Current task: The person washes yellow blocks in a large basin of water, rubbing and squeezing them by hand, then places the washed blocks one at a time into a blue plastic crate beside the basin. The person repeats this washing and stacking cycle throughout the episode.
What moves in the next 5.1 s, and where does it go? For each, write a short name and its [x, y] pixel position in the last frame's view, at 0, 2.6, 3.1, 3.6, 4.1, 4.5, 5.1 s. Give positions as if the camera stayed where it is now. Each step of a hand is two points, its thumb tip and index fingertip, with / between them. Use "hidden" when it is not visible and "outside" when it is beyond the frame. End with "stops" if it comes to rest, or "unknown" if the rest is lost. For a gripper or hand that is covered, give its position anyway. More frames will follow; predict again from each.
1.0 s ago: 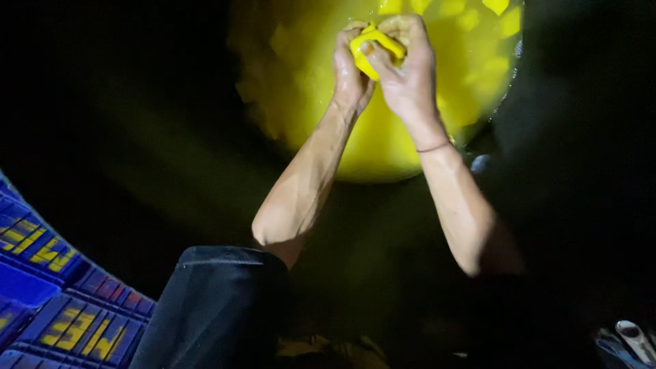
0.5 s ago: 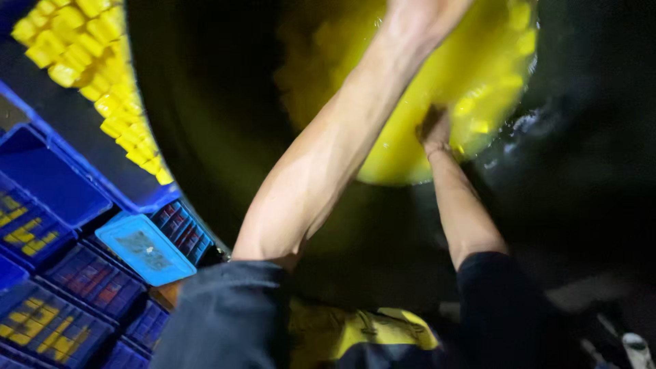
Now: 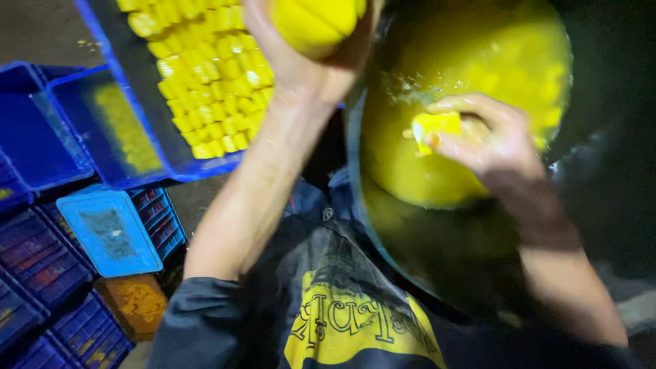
bunch of yellow blocks: hidden hidden hidden hidden [479, 74] [475, 91] [424, 81]
right hand: [426, 143]/[428, 110] [508, 185]/[512, 151] [413, 161]/[408, 158] [461, 90]/[470, 86] [478, 81]/[474, 69] [477, 89]/[483, 78] [446, 140]/[452, 135]

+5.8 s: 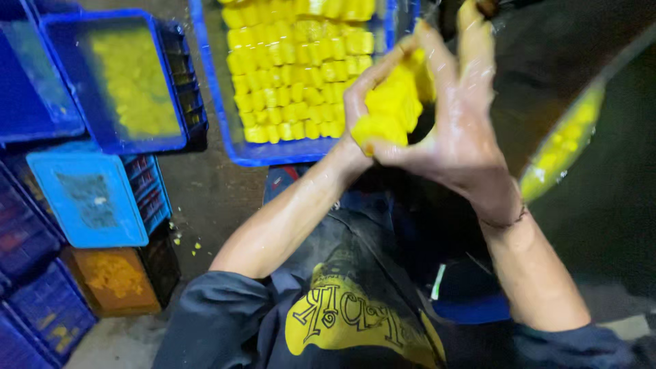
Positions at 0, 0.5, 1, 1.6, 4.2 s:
left hand: [375, 59]/[415, 39] [307, 80]/[295, 59] [298, 65]/[274, 36] [461, 162]/[459, 164] outside
right hand: [377, 145]/[411, 63] [261, 11]/[278, 9] [334, 61]/[329, 40] [464, 185]/[464, 174] [573, 173]/[585, 111]

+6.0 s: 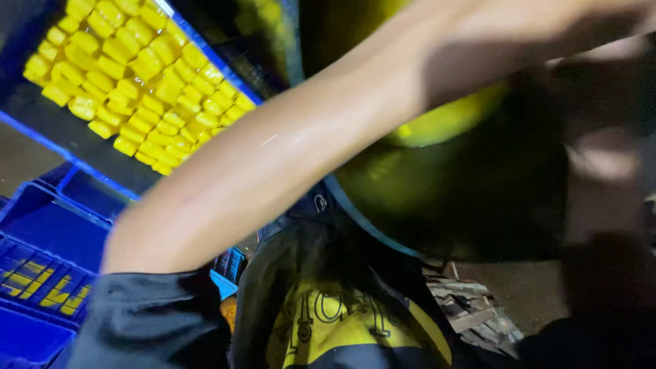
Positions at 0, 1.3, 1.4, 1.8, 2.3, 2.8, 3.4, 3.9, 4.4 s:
bunch of yellow blocks: hidden [421, 20] [409, 3] [419, 6] outside outside [247, 128] hidden hidden

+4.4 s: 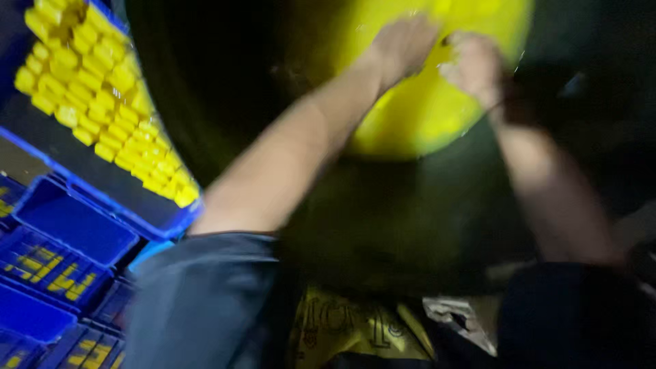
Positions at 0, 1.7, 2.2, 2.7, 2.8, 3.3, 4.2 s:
bunch of yellow blocks: hidden outside [306, 7] [207, 34] [220, 51] [201, 129] hidden
bunch of yellow blocks: hidden hidden hidden [285, 91] [236, 138] hidden hidden
right hand: [424, 65]/[433, 37] outside [342, 103]/[341, 89] [273, 113]/[265, 69] [231, 151]/[218, 105] [193, 151]/[204, 129] [425, 76]/[424, 51]

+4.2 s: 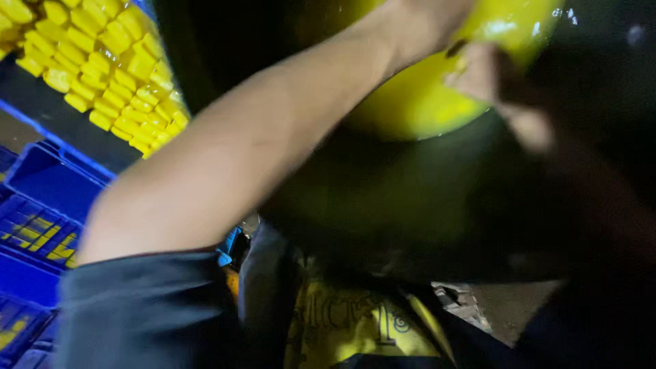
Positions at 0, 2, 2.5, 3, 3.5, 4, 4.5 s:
bunch of yellow blocks: hidden outside [302, 17] [168, 50] [193, 124] hidden hidden
left hand: [458, 24]/[453, 27] outside unknown
right hand: [447, 76]/[449, 47] [380, 2]/outside [350, 24]/[357, 14] [270, 156]/[254, 98] [176, 159]/[156, 128] [195, 135]/[198, 100] [451, 51]/[464, 16]

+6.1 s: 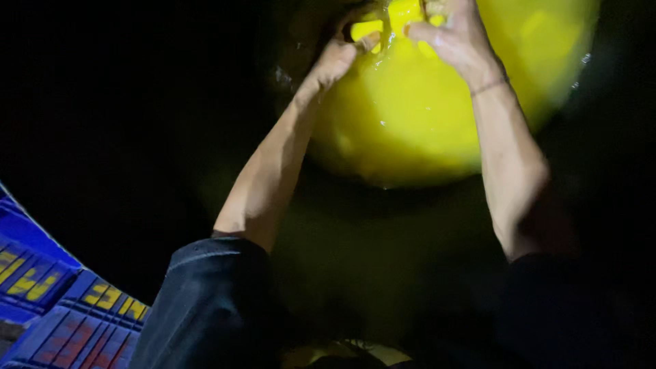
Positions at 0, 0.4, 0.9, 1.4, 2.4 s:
bunch of yellow blocks: [367, 34] [392, 52] [269, 86] [67, 141] [165, 155]
left hand: [391, 26]/[383, 4] [383, 14]/[396, 7] unknown
right hand: [402, 26]/[401, 5] [386, 60]/[398, 31] [332, 42]/[337, 18] [317, 47]/[309, 31] [158, 169]/[158, 148]

